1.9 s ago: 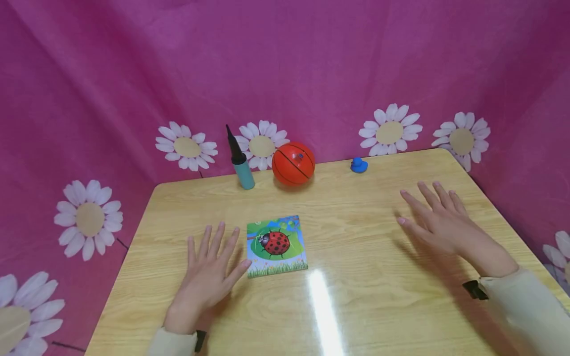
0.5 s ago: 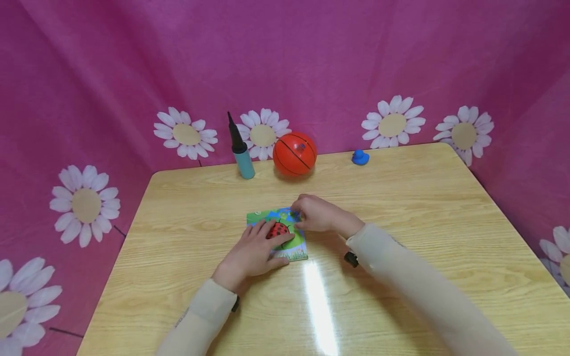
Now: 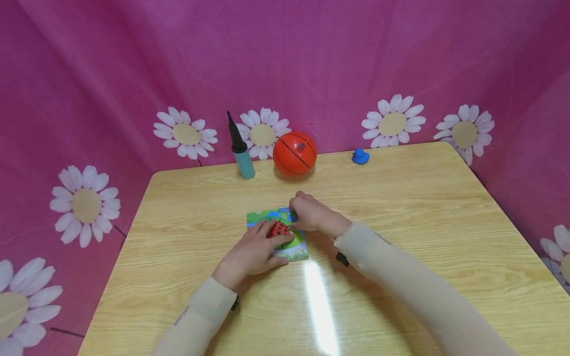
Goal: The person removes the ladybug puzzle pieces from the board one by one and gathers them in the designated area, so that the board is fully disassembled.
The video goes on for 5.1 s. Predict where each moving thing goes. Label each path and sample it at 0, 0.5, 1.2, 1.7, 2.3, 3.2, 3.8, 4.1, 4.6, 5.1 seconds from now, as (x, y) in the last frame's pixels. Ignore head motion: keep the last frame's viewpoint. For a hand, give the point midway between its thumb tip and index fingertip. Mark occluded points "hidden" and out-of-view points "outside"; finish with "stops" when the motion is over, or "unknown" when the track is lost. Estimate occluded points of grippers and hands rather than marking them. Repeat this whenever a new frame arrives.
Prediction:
blue and green corner puzzle piece: (289, 215) (289, 214) (311, 210) (365, 200) (377, 200) stops
left hand: (295, 245) (295, 246) (295, 246) (295, 245) (295, 245) (295, 245) (294, 246) (294, 247) (285, 245) (282, 246)
right hand: (295, 219) (294, 217) (315, 208) (366, 197) (378, 198) (340, 196) (285, 214) (278, 217) stops

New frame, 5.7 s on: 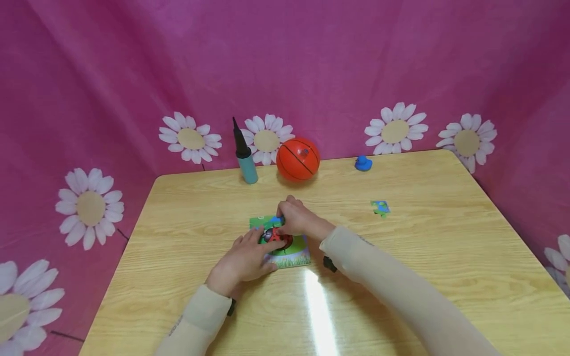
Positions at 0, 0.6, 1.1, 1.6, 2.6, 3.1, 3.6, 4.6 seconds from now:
blue, green and red edge puzzle piece: (276, 222) (277, 221) (309, 212) (347, 213) stops
right hand: (282, 223) (282, 219) (314, 211) (347, 210) (351, 211) (310, 217) (274, 230) (264, 228)

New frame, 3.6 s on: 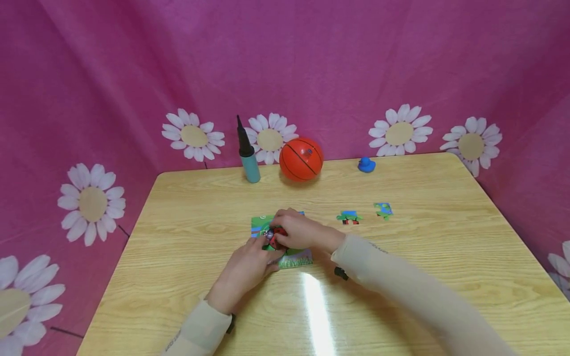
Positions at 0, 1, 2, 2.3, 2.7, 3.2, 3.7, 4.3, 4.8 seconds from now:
green corner puzzle piece: (259, 224) (259, 225) (261, 224) (269, 222) (302, 216) (324, 218) (320, 219) (319, 221) hidden
right hand: (276, 230) (266, 227) (264, 223) (271, 216) (303, 212) (324, 217) (320, 216) (321, 217) (311, 213)

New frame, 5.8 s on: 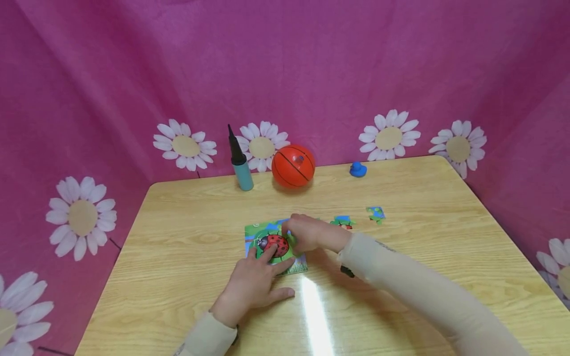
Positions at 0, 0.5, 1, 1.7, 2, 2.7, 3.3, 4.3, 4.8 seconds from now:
red and light green puzzle piece: (288, 242) (287, 241) (287, 242) (328, 245) (359, 245) (385, 238) stops
left hand: (298, 271) (299, 272) (299, 272) (292, 270) (288, 267) (285, 264) stops
right hand: (294, 242) (293, 241) (295, 237) (331, 238) (360, 239) (385, 233) (384, 232) (314, 227) (279, 240)

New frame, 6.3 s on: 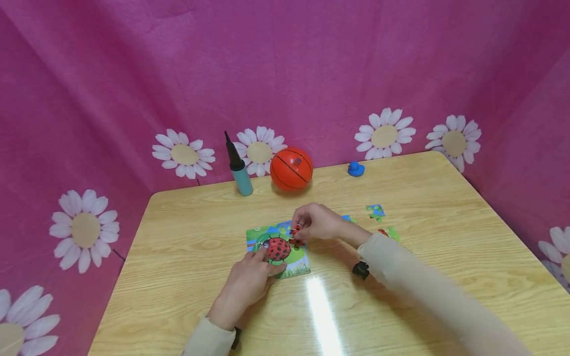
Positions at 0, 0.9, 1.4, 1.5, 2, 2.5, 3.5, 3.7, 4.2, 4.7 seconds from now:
red black-spotted center puzzle piece: (297, 237) (354, 247) (356, 247) (356, 248) (358, 243) stops
green puzzle piece with ladybug head: (257, 248) (257, 248) (257, 248) (257, 248) (257, 248) (257, 248) (258, 251) (259, 251) (275, 249) (318, 254)
right hand: (298, 233) (351, 237) (352, 236) (349, 237) (306, 237) (274, 245) (262, 249) (261, 248) (276, 238) (315, 246)

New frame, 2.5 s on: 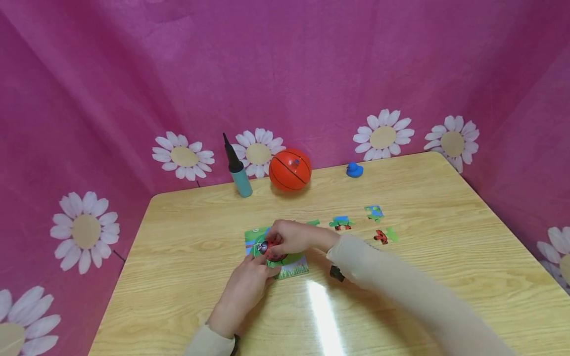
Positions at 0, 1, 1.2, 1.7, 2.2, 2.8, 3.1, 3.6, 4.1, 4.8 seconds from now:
green puzzle piece with ladybug head: (257, 251) (257, 252) (258, 252) (273, 250) (316, 255) (325, 260) (324, 260) hidden hidden hidden
left hand: (280, 270) (281, 275) (282, 276) (283, 276) (284, 275) (284, 275) (284, 274) (281, 267) (268, 253) (268, 251)
right hand: (272, 246) (261, 250) (259, 249) (275, 238) (313, 247) (321, 256) (317, 254) (293, 255) stops

